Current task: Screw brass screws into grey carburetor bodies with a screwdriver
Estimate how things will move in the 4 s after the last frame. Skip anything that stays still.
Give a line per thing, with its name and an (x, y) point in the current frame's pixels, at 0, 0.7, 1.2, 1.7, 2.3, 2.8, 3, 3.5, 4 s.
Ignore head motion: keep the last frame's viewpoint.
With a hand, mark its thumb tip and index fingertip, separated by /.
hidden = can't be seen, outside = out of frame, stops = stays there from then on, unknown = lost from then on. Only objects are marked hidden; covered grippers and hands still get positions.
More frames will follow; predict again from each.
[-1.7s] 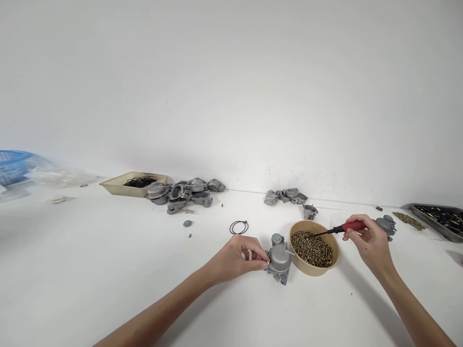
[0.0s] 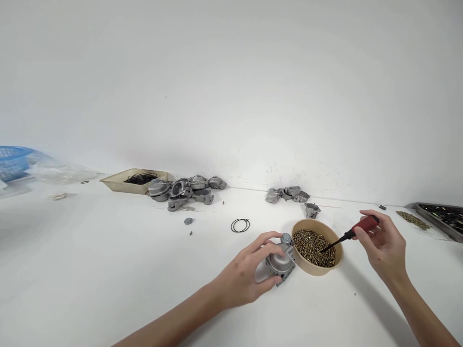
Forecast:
red-handled screwdriver: (352, 233) (359, 230) (348, 237) (338, 238) stops
left hand: (273, 275)/(282, 260) (276, 280)/(283, 246) (279, 277)/(281, 244) (281, 276)/(282, 244) (281, 276)/(282, 244) (281, 276)/(282, 245) (281, 277)/(282, 245) (281, 276)/(282, 244) (289, 275)/(285, 241)
right hand: (356, 225)/(361, 214) (367, 221)/(372, 211) (361, 225)/(362, 215) (350, 229)/(352, 220) stops

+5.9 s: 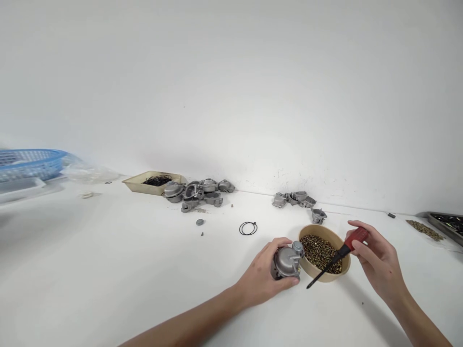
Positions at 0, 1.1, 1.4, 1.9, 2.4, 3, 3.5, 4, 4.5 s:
red-handled screwdriver: (341, 254) (311, 230) (309, 231) (307, 230) (305, 231) (305, 233) (306, 231) (307, 231) (306, 237)
right hand: (354, 236)/(350, 224) (317, 224)/(301, 206) (313, 224)/(297, 206) (310, 223)/(295, 202) (313, 226)/(297, 206) (318, 225)/(305, 221) (318, 222)/(306, 219) (318, 220)/(306, 216) (311, 235)/(296, 229)

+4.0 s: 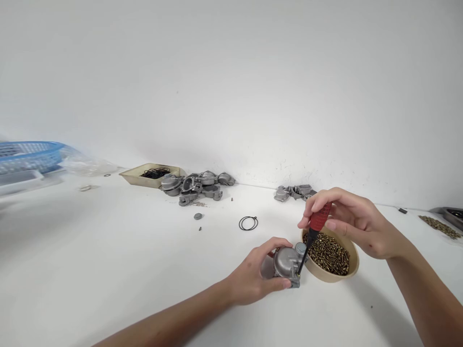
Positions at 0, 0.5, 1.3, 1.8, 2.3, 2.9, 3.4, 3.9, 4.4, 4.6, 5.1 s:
left hand: (293, 285)/(292, 250) (293, 284)/(291, 249) (294, 287)/(290, 251) (295, 287)/(291, 251) (296, 292)/(291, 251) (292, 285)/(295, 251) (293, 285)/(300, 257) stops
right hand: (328, 220)/(314, 215) (320, 238)/(301, 231) (307, 237)/(287, 229) (307, 235)/(294, 228) (310, 228)/(307, 229) (318, 232)/(286, 215) (308, 231)/(293, 220) (303, 232)/(290, 217) (310, 232)/(284, 212) (306, 231)/(287, 216) (306, 238)/(296, 226)

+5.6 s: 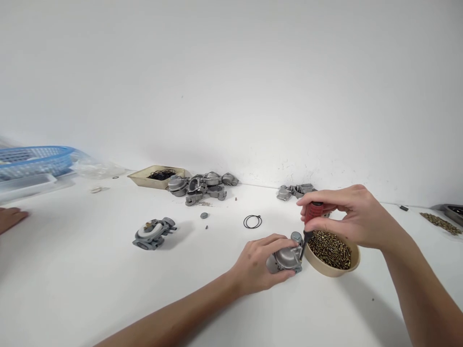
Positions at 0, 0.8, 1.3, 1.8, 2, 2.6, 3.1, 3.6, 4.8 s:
grey carburetor body: (288, 256) (284, 250) (283, 246) (282, 244) (282, 242) (284, 245) stops
red-handled screwdriver: (310, 226) (303, 218) (302, 213) (299, 211) (301, 211) (303, 209) (290, 214) (290, 214) (283, 219)
left hand: (292, 271)/(296, 245) (290, 264)/(293, 241) (289, 258)/(291, 236) (286, 254)/(289, 232) (288, 255)/(289, 232) (287, 262)/(287, 231) (290, 264)/(286, 231) (289, 263)/(286, 231) (287, 262)/(285, 236)
right hand: (305, 221)/(298, 211) (302, 215)/(293, 200) (302, 206)/(295, 191) (295, 207)/(291, 188) (298, 206)/(294, 188) (302, 200)/(307, 178) (286, 211)/(286, 189) (286, 210)/(287, 187) (283, 219)/(270, 192)

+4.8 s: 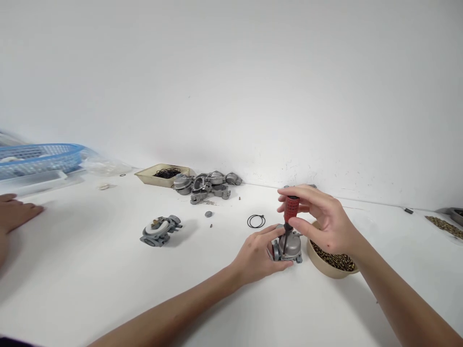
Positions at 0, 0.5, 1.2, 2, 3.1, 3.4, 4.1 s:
right hand: (289, 219)/(277, 193) (290, 218)/(279, 196) (291, 211)/(284, 199) (296, 219)/(280, 216) (289, 216)/(279, 205) (290, 214)/(279, 209) (289, 212)/(281, 201)

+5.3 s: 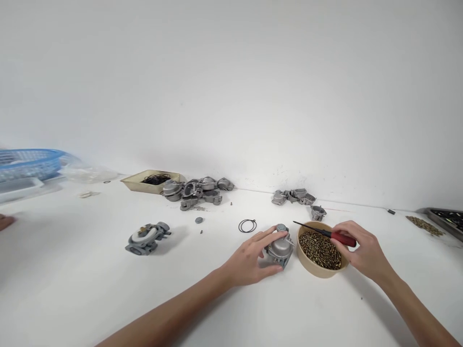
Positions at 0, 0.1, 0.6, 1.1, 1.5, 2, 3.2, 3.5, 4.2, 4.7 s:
grey carburetor body: (279, 246) (280, 247) (280, 247) (281, 247) (303, 278) (410, 220) (403, 239) stops
red-handled screwdriver: (328, 234) (331, 237) (329, 242) stops
left hand: (278, 269)/(286, 234) (279, 271)/(286, 234) (281, 269)/(281, 231) (278, 259)/(280, 235) (290, 280)/(302, 265) (284, 263)/(280, 262) (274, 291)/(262, 294) stops
right hand: (334, 238)/(333, 238) (336, 240)/(328, 236) (334, 241)/(326, 232) (312, 276)/(298, 269) (292, 299)/(294, 259) (370, 229)/(408, 207) (390, 229)/(396, 221) (398, 220)/(402, 218) (338, 242)/(333, 245) (334, 245)/(328, 246)

